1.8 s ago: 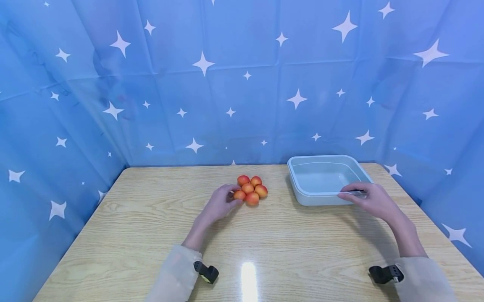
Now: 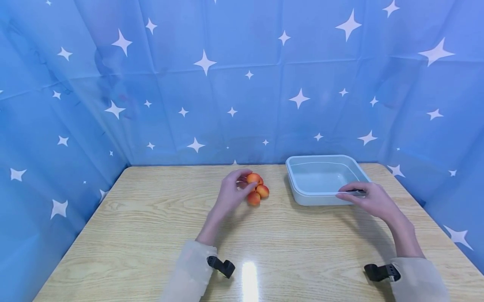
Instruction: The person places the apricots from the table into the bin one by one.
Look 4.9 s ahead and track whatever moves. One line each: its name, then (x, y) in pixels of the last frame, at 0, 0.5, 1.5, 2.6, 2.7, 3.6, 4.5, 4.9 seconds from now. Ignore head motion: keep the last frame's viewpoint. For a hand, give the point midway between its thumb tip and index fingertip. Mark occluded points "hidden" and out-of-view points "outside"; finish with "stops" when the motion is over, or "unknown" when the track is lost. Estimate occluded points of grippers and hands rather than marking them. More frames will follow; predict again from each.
orange apricot: (253, 180) (270, 177) (296, 179) stops
left hand: (261, 179) (279, 177) (305, 179) (306, 182) (303, 182) (283, 187) (266, 194) (265, 199)

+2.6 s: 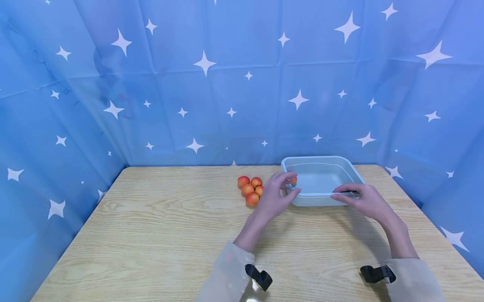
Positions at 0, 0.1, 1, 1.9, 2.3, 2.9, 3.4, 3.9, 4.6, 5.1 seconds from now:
orange apricot: (252, 200) (252, 200) (252, 200) (252, 200) (252, 199) (252, 202) (254, 198) (256, 192) (263, 185) (272, 181)
left hand: (305, 183) (302, 183) (282, 187) (265, 195) (264, 199) (262, 202) (262, 198) (265, 192) (273, 184) (281, 180)

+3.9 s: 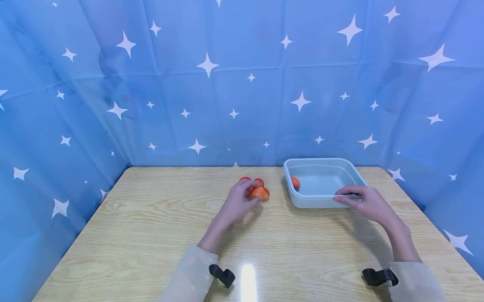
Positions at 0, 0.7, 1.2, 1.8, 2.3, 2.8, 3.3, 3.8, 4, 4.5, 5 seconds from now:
orange apricot: (258, 193) (265, 186) (274, 182) (284, 178) (293, 178) (300, 181) (313, 193) stops
left hand: (267, 193) (275, 185) (283, 181) (295, 177) (303, 178) (309, 181) (313, 184) (310, 185) (308, 185) (294, 180) (280, 177)

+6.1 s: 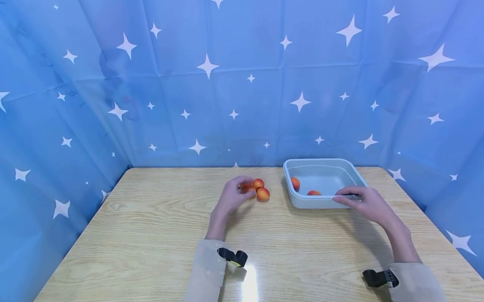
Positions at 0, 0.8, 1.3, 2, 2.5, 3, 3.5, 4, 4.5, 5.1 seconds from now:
orange apricot: (248, 190) (248, 193) (247, 191) (250, 187) (255, 182) (261, 177) (269, 175) (279, 177) (291, 179) (303, 182)
left hand: (260, 187) (258, 193) (257, 192) (258, 188) (263, 181) (269, 176) (278, 176) (289, 177) (300, 179) (313, 182)

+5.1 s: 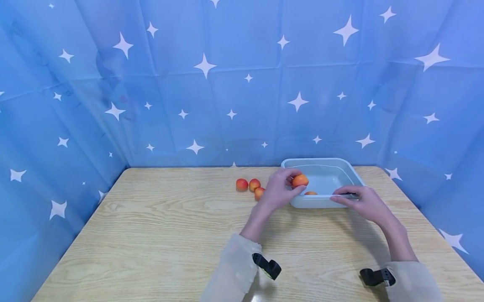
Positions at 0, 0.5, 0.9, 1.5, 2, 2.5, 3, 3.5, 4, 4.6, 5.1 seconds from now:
orange apricot: (300, 181) (306, 183) (307, 190) stops
left hand: (311, 182) (316, 183) (318, 183) (305, 181) (292, 179) (278, 175) (266, 172) (257, 176) (252, 182) stops

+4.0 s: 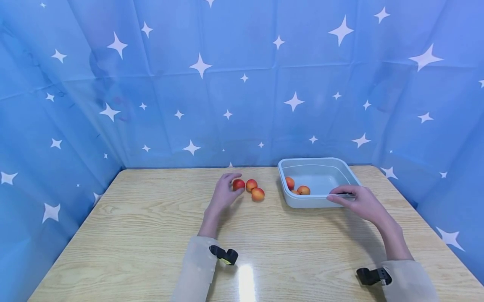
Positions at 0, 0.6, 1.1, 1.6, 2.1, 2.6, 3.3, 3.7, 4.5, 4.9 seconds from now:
reddish apricot: (238, 185) (236, 187) (236, 185) (239, 179) (250, 176) (263, 176) (285, 178) (294, 181) (305, 186) (319, 192)
left hand: (248, 182) (246, 187) (246, 183) (249, 178) (260, 174) (273, 174) (296, 178) (304, 181) (317, 184) (318, 184)

